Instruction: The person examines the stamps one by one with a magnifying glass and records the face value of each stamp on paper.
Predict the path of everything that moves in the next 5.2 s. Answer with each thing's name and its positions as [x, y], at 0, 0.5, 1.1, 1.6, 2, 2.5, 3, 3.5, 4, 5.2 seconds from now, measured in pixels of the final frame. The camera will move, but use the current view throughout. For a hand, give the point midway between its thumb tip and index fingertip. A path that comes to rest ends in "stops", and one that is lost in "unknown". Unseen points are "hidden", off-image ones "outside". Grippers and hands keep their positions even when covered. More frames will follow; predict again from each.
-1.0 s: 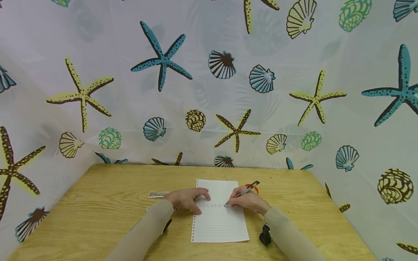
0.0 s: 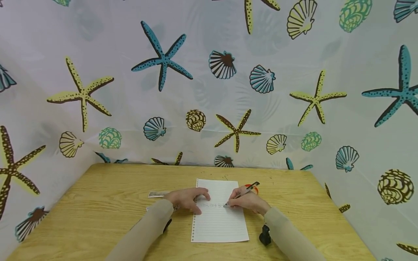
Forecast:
black pen: [242, 194] [245, 191] [249, 191] [252, 196] [254, 198] [257, 199] [264, 202] [269, 203] stops
left hand: [196, 199] [196, 199] [195, 194] [193, 188] [190, 182] [181, 181] [172, 181] [163, 182] [157, 181] [148, 187]
right hand: [216, 195] [217, 190] [222, 183] [230, 176] [233, 179] [236, 180] [242, 183] [247, 185] [249, 189] [247, 190]

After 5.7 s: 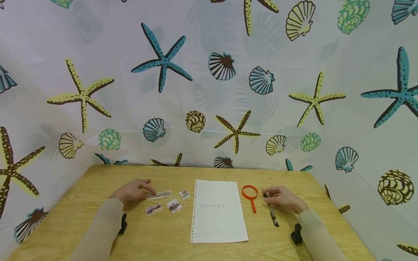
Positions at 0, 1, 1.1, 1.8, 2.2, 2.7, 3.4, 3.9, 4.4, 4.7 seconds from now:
red magnifying glass: [251, 197] [251, 197] [251, 197] [251, 198] [250, 197] [249, 195] [235, 192] [215, 190] [199, 191] [192, 193]
right hand: [247, 189] [238, 197] [237, 197] [237, 198] [236, 197] [235, 195] [223, 192] [207, 191] [193, 192] [186, 194]

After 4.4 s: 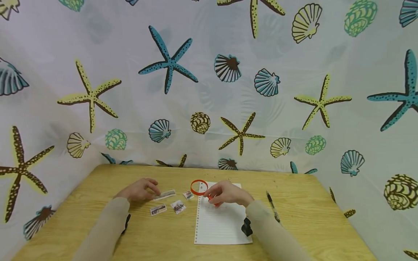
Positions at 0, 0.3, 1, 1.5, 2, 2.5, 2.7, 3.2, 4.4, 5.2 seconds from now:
red magnifying glass: [204, 192] [196, 194] [184, 196] [176, 198] [170, 201] [164, 204] [163, 205] [164, 204] [163, 204] [172, 201]
right hand: [197, 192] [191, 194] [182, 197] [176, 199] [171, 199] [166, 201] [165, 202] [167, 202] [166, 201] [174, 200]

